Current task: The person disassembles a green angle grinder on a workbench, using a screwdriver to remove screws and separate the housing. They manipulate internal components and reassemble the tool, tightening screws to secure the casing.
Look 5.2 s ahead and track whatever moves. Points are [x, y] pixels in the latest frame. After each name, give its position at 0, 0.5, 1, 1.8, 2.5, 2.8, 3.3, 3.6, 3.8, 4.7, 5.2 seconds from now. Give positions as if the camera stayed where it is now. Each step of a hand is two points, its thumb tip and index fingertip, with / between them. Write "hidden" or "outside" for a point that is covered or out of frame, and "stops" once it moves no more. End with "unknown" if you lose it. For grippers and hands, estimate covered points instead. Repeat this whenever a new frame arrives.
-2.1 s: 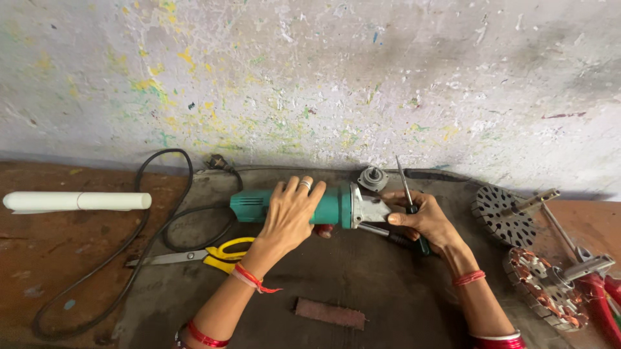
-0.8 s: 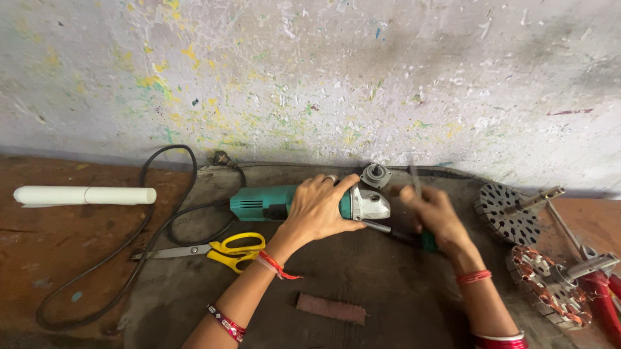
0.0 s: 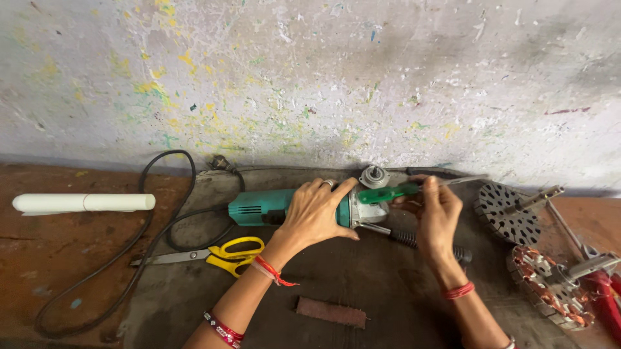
green-handled screwdriver: [417, 188] [417, 189] [417, 197] [452, 196] [428, 194] [426, 195] [416, 195] [420, 191] [439, 188] [417, 192] [451, 191]
left hand: [356, 240]/[352, 179] [349, 229]/[351, 178] [354, 232]/[354, 174] [356, 229]/[356, 184] [355, 234]/[354, 183] [354, 234]/[353, 183] [355, 234]/[353, 185] [355, 232]/[352, 183] [360, 233]/[352, 182] [364, 232]/[352, 173] [362, 233]/[345, 164]
right hand: [430, 180]/[413, 181] [405, 186]/[405, 183] [396, 192]/[399, 192] [440, 186]/[435, 183] [417, 190]/[415, 186] [414, 190]/[412, 187] [407, 191]/[409, 186] [405, 191]/[406, 186] [428, 182]/[422, 183] [397, 191]/[398, 188] [432, 183]/[432, 180]

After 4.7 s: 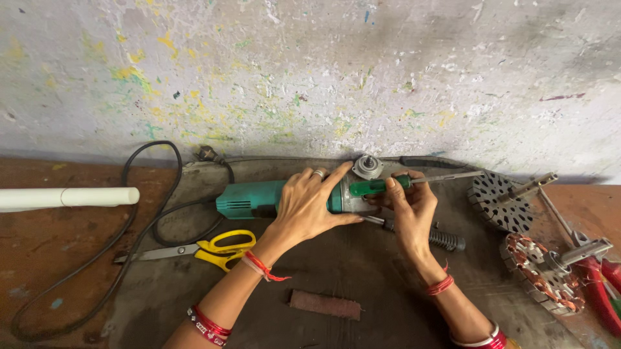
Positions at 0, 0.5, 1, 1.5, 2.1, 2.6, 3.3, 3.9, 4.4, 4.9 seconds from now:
green-handled screwdriver: [411, 181] [445, 179] [434, 176] [432, 175] [434, 204] stops
left hand: [357, 224]/[344, 163] [355, 225]/[336, 153] [353, 223]/[340, 169] [352, 223]/[340, 171] [354, 225]/[340, 171] [326, 225]/[319, 177] stops
right hand: [390, 181]/[391, 177] [426, 172]/[425, 169] [414, 171]/[416, 168] [421, 173]/[418, 176] [380, 211]/[385, 169] [370, 222]/[368, 181] [368, 227]/[360, 190] [365, 227]/[360, 191] [366, 226]/[358, 193] [364, 222]/[359, 191]

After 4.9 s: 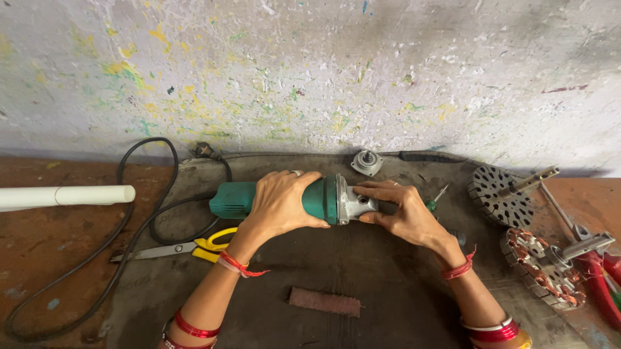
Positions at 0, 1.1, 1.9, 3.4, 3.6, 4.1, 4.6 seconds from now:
left hand: [324, 225]/[316, 175] [285, 158]/[272, 132] [338, 226]/[336, 166] [328, 222]/[336, 170] stops

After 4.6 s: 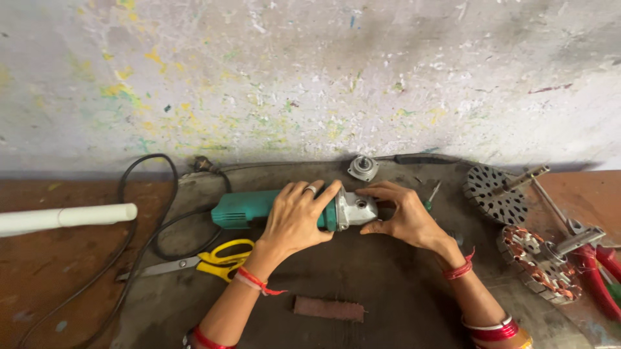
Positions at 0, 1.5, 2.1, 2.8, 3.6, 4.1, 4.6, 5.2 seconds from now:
green angle grinder: [295, 209] [299, 197] [295, 199] [296, 199] [261, 200] [257, 201] [273, 201] [297, 205]
left hand: [330, 229]/[337, 179] [338, 218]/[332, 170] [340, 233]/[339, 169] [342, 222]/[339, 169] [306, 225]/[298, 166] [272, 216]/[276, 175] [290, 211]/[293, 174] [321, 218]/[320, 183]
right hand: [363, 232]/[356, 189] [365, 200]/[364, 181] [363, 210]/[355, 188] [424, 170]/[405, 165] [373, 206]/[374, 185] [351, 216]/[346, 173] [351, 214]/[341, 169] [363, 226]/[366, 185]

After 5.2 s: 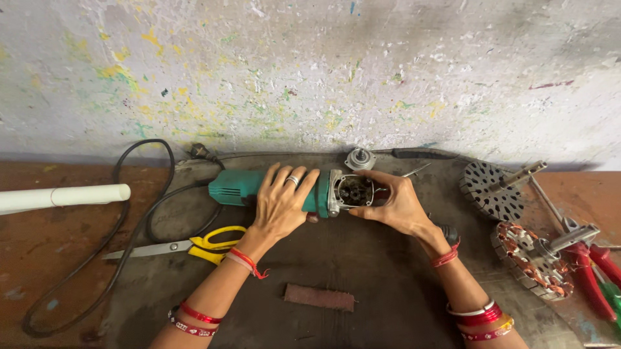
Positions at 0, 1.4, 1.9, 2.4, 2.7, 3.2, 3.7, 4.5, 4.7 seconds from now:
small screw: [426, 215] [426, 215] [426, 215] [426, 215] [416, 201] [396, 176] [332, 205] stops
left hand: [314, 205]/[314, 170] [339, 218]/[320, 160] stops
right hand: [356, 214]/[360, 174] [352, 209]/[357, 169] [351, 209]/[356, 171] [432, 155]/[427, 157] [424, 215]/[437, 213] [403, 178]/[400, 170] [346, 203]/[346, 200] [342, 202]/[343, 201] [335, 204]/[342, 195]

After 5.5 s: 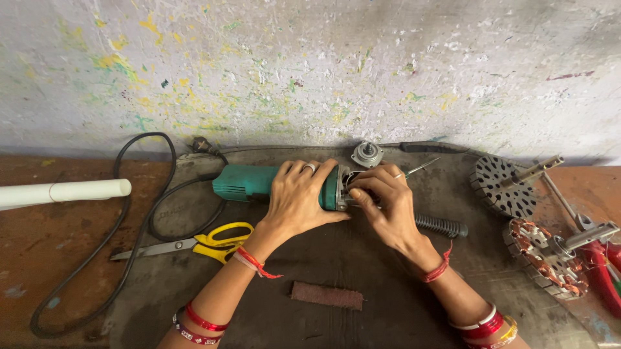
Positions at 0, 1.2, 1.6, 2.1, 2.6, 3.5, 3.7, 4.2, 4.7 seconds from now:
green-handled screwdriver: [408, 173] [441, 149] [414, 174] [410, 173] [407, 173] [406, 195] [406, 194] [406, 194] [406, 200]
right hand: [351, 193]/[355, 186] [439, 145]/[450, 138] [458, 157]/[461, 151] [448, 160]/[454, 155] [443, 162]/[450, 155] [413, 208]/[420, 190] [415, 206]/[418, 190] [413, 200]/[417, 193] [409, 204]/[413, 195]

